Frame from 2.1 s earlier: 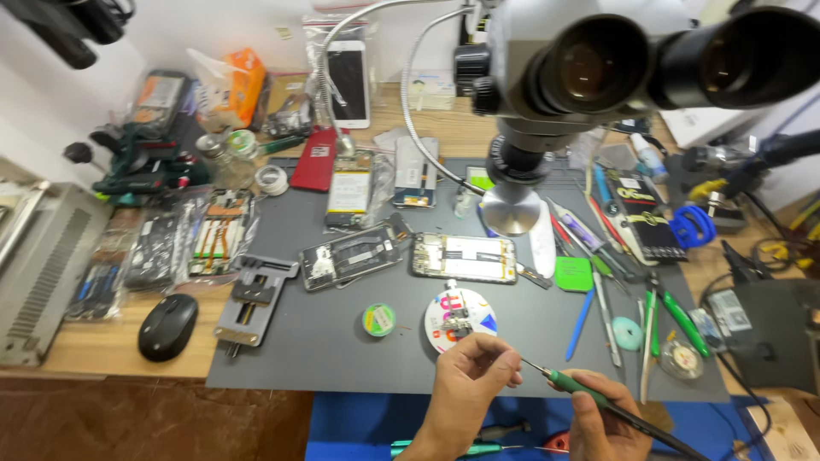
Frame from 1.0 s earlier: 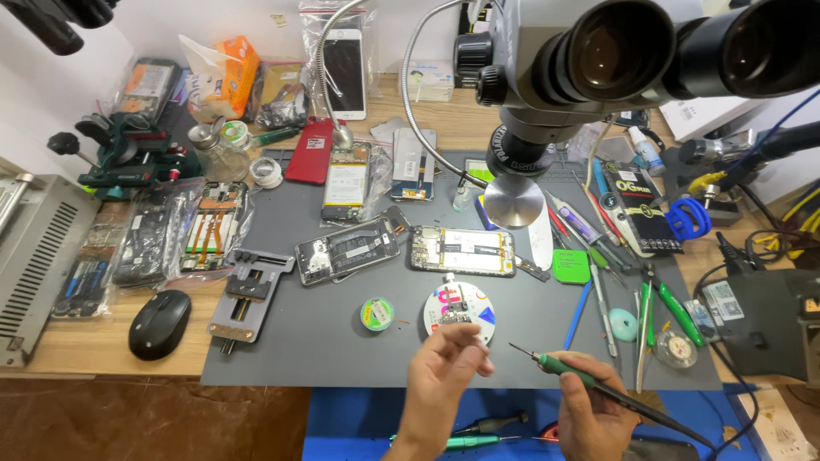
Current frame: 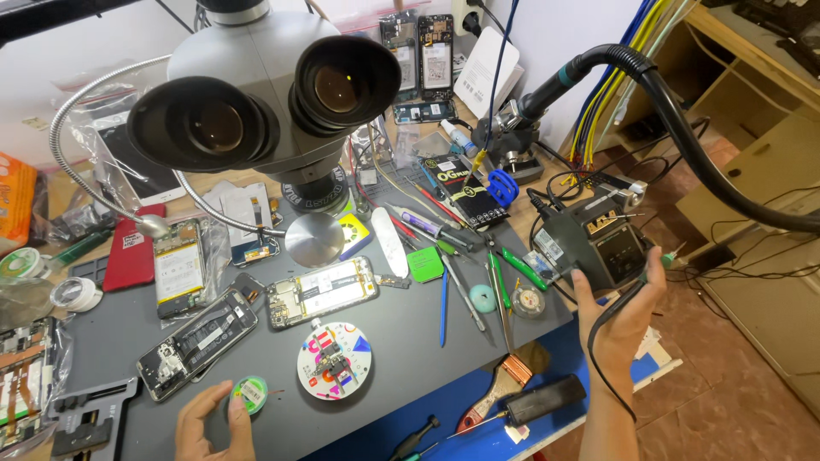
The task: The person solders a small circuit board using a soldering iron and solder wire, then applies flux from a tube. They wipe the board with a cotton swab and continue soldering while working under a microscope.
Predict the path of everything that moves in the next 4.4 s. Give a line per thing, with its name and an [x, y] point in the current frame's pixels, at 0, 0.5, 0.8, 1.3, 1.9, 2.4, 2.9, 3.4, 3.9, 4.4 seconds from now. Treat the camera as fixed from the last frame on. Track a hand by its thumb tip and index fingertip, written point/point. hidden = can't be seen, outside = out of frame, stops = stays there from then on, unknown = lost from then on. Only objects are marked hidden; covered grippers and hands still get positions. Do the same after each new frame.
green-handled soldering iron: [656, 270] [666, 301] [550, 330] [395, 359] [388, 362] [391, 364] [383, 371] [376, 375] stops
small green spool of solder wick: [250, 394] [252, 395] [245, 402] [319, 413] [313, 396] [340, 394] [349, 394] stops
left hand: [235, 400]/[229, 387] [269, 417]/[260, 381] [258, 413]/[242, 384] [330, 432]/[305, 393] [308, 421]/[298, 394] [320, 424]/[322, 403] [337, 416]/[336, 403] stops
right hand: [579, 275]/[656, 252] [616, 294]/[665, 282] [524, 346]/[527, 330] [377, 387]/[378, 355] [391, 363]/[376, 354] [397, 369]/[389, 354] [387, 381]/[377, 365] [378, 387]/[365, 370] stops

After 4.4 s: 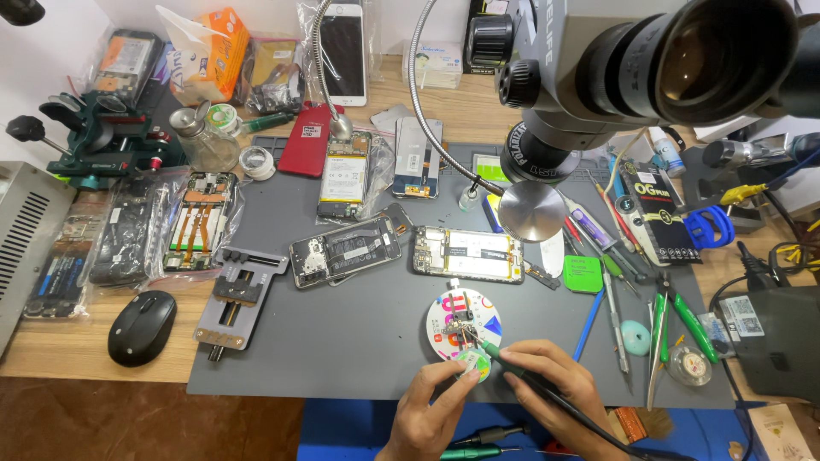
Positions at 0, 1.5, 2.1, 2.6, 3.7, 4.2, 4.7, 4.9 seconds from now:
right hand: [510, 377]/[502, 356] [510, 378]/[501, 355] [509, 380]/[501, 357] [511, 381]/[502, 359] [526, 379]/[520, 358] [514, 379]/[507, 359] stops

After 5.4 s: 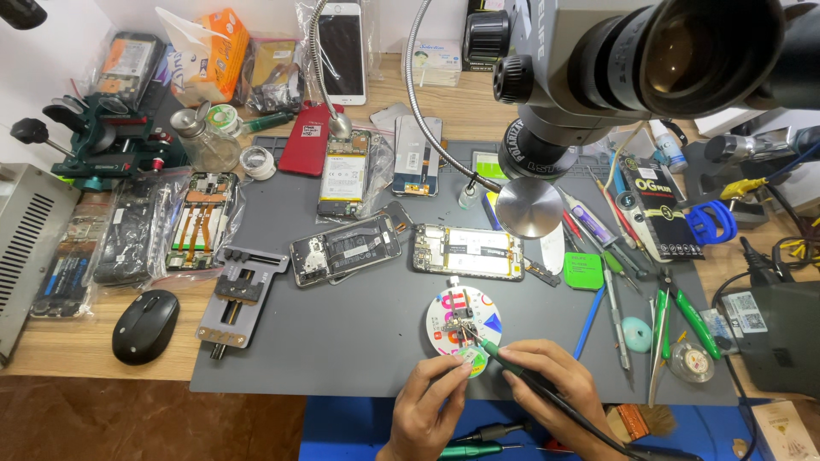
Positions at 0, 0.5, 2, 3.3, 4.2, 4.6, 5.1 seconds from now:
right hand: [509, 376]/[501, 354] [510, 378]/[502, 356] [516, 377]/[509, 356] [508, 376]/[500, 354] [508, 375]/[501, 356] [510, 378]/[501, 358] [523, 379]/[517, 359]

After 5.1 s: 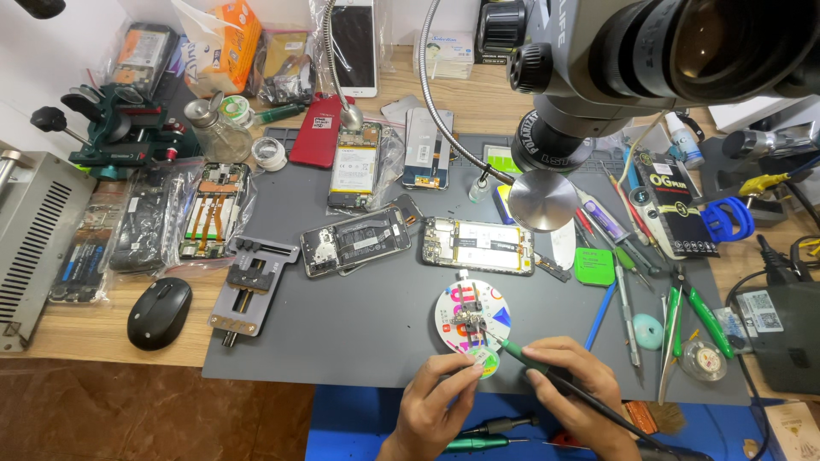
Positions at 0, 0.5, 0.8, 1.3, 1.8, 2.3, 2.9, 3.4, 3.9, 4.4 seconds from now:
green-handled soldering iron: [532, 360] [537, 356] [534, 356] [533, 354] [648, 364] outside outside outside stops
small green spool of solder wick: [483, 362] [482, 355] [481, 353] [480, 350] [485, 361] [545, 389] [548, 400] [531, 381] [465, 366] [433, 355]
left hand: [472, 378]/[478, 367] [472, 375]/[477, 362] [471, 372]/[474, 360] [471, 367]/[474, 355] [473, 376]/[480, 366] [547, 407]/[539, 388] [548, 428]/[549, 404] [534, 408]/[532, 382] [469, 393]/[464, 363] [433, 371]/[432, 345]
right hand: [532, 373]/[525, 353] [540, 367]/[535, 349] [536, 368]/[532, 348] [535, 366]/[529, 344] [645, 374]/[649, 358] outside outside outside [588, 424]/[577, 419] [592, 392]/[585, 375]

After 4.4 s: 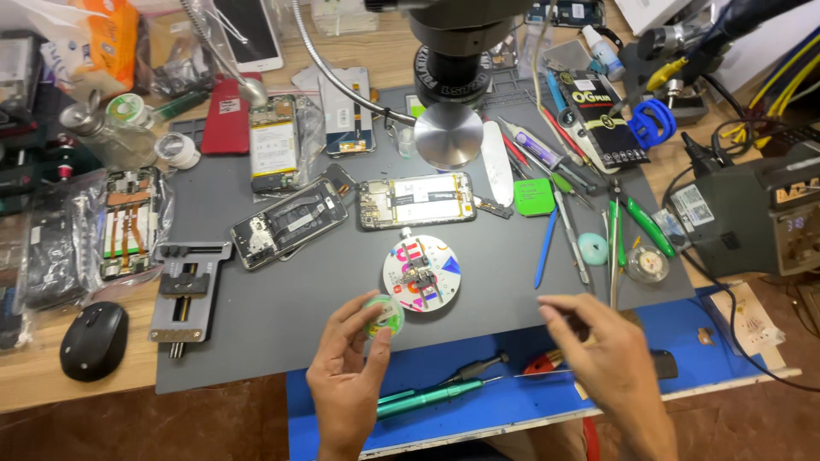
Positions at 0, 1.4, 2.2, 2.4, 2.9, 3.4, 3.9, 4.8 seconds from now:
small green spool of solder wick: [383, 318] [427, 316] [452, 310] [471, 310] [485, 337] [487, 345] [487, 346] [499, 330]
slim metal craft knife: [571, 238] [571, 238] [554, 279] [537, 313] [555, 337] [533, 343] [530, 342] [545, 341]
left hand: [385, 333]/[380, 307] [425, 328]/[425, 306] [461, 298]/[470, 292] [487, 301]/[488, 296] [501, 318]/[503, 327] [503, 326]/[506, 336] [504, 331]/[507, 338] [526, 318]/[529, 326]
right hand: [547, 318]/[539, 303] [589, 235]/[589, 224] [569, 300]/[555, 283] [546, 329]/[537, 315] [556, 340]/[541, 321] [538, 343]/[519, 314] [534, 345]/[514, 323] [546, 339]/[528, 312]

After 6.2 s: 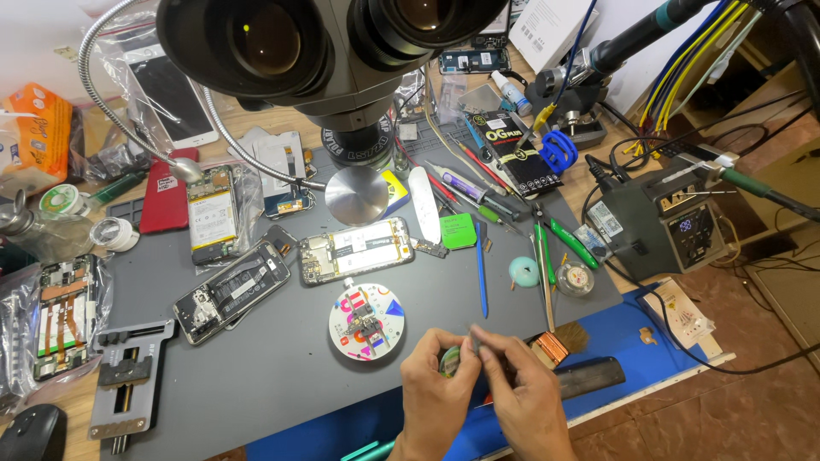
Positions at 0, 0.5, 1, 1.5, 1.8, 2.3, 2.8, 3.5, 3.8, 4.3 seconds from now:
small green spool of solder wick: [452, 362] [413, 382] [363, 401] [318, 369] [314, 373] [326, 376] [331, 384] [345, 369] [309, 357] [309, 354]
slim metal craft knife: [482, 347] [519, 287] [484, 259] [479, 293] [479, 293] [500, 267] [501, 274] stops
left hand: [469, 343]/[466, 355] [433, 362]/[437, 363] [373, 390]/[368, 362] [332, 388]/[301, 342] [325, 394]/[298, 348] [339, 397]/[312, 357] [326, 396]/[329, 378] [340, 387]/[336, 368] [303, 371]/[300, 357] [304, 368]/[307, 350]
right hand: [485, 352]/[472, 329] [505, 286]/[508, 280] [477, 265]/[474, 238] [410, 450]/[406, 437] [409, 408]/[409, 399] [510, 287]/[512, 276] [542, 281]/[539, 263] [442, 384]/[436, 373] [407, 361]/[417, 309] [379, 364]/[397, 302]

